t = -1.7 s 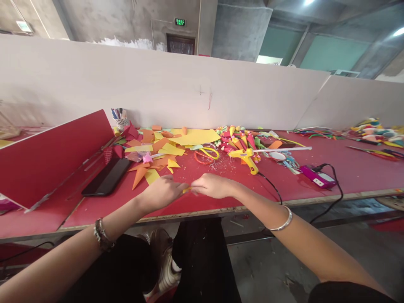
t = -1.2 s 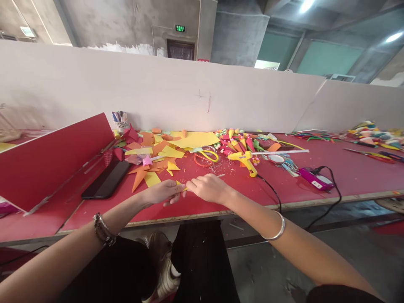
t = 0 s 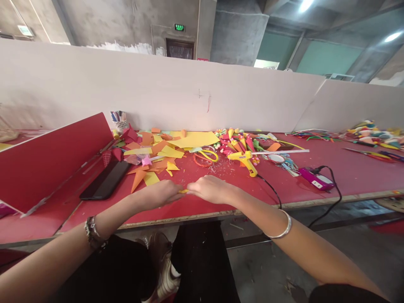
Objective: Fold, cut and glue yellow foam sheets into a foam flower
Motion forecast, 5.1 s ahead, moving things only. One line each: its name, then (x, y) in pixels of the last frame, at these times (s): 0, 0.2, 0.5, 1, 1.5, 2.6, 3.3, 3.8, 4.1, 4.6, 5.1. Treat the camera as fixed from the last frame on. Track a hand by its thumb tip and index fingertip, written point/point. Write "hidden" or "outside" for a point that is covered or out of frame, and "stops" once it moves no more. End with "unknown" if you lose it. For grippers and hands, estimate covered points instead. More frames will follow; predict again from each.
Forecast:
fringed yellow foam piece: (184, 192) (185, 189) (184, 187) (182, 182) (180, 169) (179, 157) (181, 162) (178, 160) stops
left hand: (185, 194)/(174, 203) (179, 187)/(175, 194) (178, 183)/(173, 189) (182, 184)/(177, 182) (175, 166)/(177, 171) (181, 161)/(182, 155) (184, 164)/(186, 167) (180, 161)/(185, 157) (178, 159)/(183, 155) (174, 155)/(179, 153) (176, 158)/(181, 158)
right hand: (188, 192)/(195, 195) (187, 190)/(196, 197) (185, 189)/(194, 196) (185, 183)/(191, 187) (188, 171)/(188, 168) (184, 155)/(183, 155) (184, 159)/(188, 157) (182, 161)/(180, 161) (182, 161)/(180, 163) (185, 161)/(184, 161) (184, 161)/(184, 162)

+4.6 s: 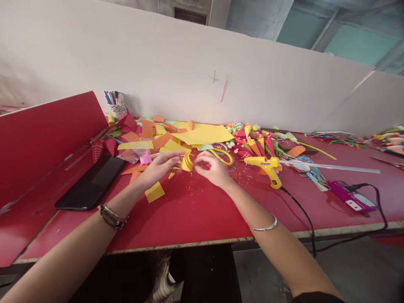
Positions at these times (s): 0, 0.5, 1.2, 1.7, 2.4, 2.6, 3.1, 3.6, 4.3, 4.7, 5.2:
fringed yellow foam piece: (187, 161) (185, 162) (195, 156) (195, 160) (184, 164) (181, 162) (182, 162) (181, 161) (182, 162) (185, 158) (188, 154)
left hand: (181, 158)/(186, 154) (183, 161)/(190, 160) (175, 158)/(179, 152) (176, 160)/(175, 160) (181, 159)/(178, 162) (180, 158)/(177, 160) stops

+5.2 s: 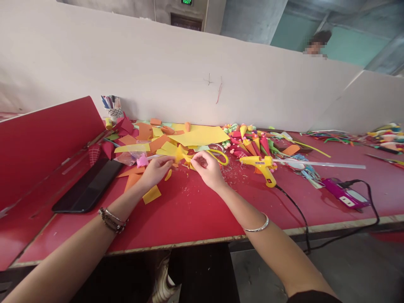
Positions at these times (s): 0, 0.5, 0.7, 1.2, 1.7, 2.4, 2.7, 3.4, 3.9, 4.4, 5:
yellow hot glue gun: (261, 164) (261, 164) (261, 164) (261, 164) (261, 165) (234, 129) (208, 145) (203, 150) stops
fringed yellow foam piece: (184, 156) (184, 162) (185, 162) (191, 163) stops
fringed yellow foam piece: hidden (177, 160) (177, 160) (180, 162) (182, 168) (178, 163) (178, 162) stops
left hand: (176, 160)/(179, 161) (179, 165)/(183, 166) (180, 165)/(182, 169) (177, 163)/(180, 171) (176, 169)/(179, 179) (175, 165)/(176, 176) (177, 165)/(179, 175) (177, 164)/(179, 175) stops
right hand: (193, 161)/(194, 163) (189, 165)/(189, 169) (188, 168)/(187, 171) (216, 183)/(215, 187) (268, 181)/(273, 171) (228, 147)/(232, 142) (202, 160)/(210, 154) (205, 162)/(209, 155) (206, 162)/(209, 155) (208, 161)/(210, 156) (211, 161)/(211, 155)

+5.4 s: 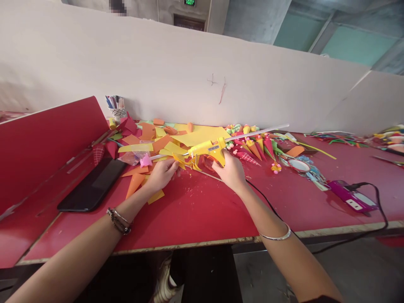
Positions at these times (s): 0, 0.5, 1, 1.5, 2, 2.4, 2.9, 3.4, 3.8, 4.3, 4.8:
yellow hot glue gun: (210, 149) (210, 149) (255, 152) (267, 169) stops
fringed yellow foam piece: (195, 163) (195, 163) (195, 163) (195, 163) (195, 163) (193, 161) (198, 177) (193, 179) (193, 179) (190, 178) (190, 177)
fringed yellow foam piece: (181, 160) (181, 160) (182, 163) (182, 166) (183, 177) (180, 176) (179, 174) (182, 176) stops
left hand: (179, 162)/(179, 173) (178, 162)/(177, 173) (178, 165)/(175, 174) (177, 169)/(173, 177) (175, 176)/(172, 183) (174, 173)/(174, 177) (174, 171)/(176, 173) (177, 172)/(179, 173) (178, 169)/(178, 166) (180, 174)/(179, 176) (182, 173)/(181, 174)
right hand: (215, 162)/(215, 155) (217, 161)/(217, 155) (253, 164)/(257, 160) (270, 179)/(273, 174) (248, 185)/(255, 191) (194, 162)/(198, 164) (203, 173)/(199, 175) (199, 177)/(200, 172) (198, 179)/(199, 178) (195, 178)/(195, 176) (194, 177)/(195, 177)

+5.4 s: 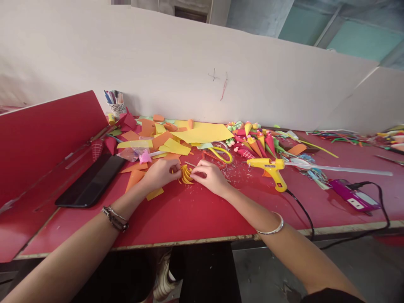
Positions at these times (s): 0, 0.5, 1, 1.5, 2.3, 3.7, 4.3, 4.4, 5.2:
fringed yellow foam piece: (188, 174) (189, 175) (191, 172) (191, 172) (192, 171) (196, 164) stops
fringed yellow foam piece: (184, 174) (185, 175) (187, 172) (188, 171) (189, 170) stops
left hand: (179, 172)/(177, 175) (180, 172)/(179, 175) (183, 171)/(183, 170) (182, 170)/(181, 171) (184, 171)/(185, 174) (184, 170)/(181, 171) (185, 168)/(186, 165) (185, 167)/(185, 165) (187, 169)/(182, 171)
right hand: (191, 175)/(191, 175) (193, 175)/(193, 175) (195, 173)/(193, 174) (194, 173)/(193, 173) (196, 170)/(194, 173) (202, 170)/(199, 176) (200, 168)/(198, 171) stops

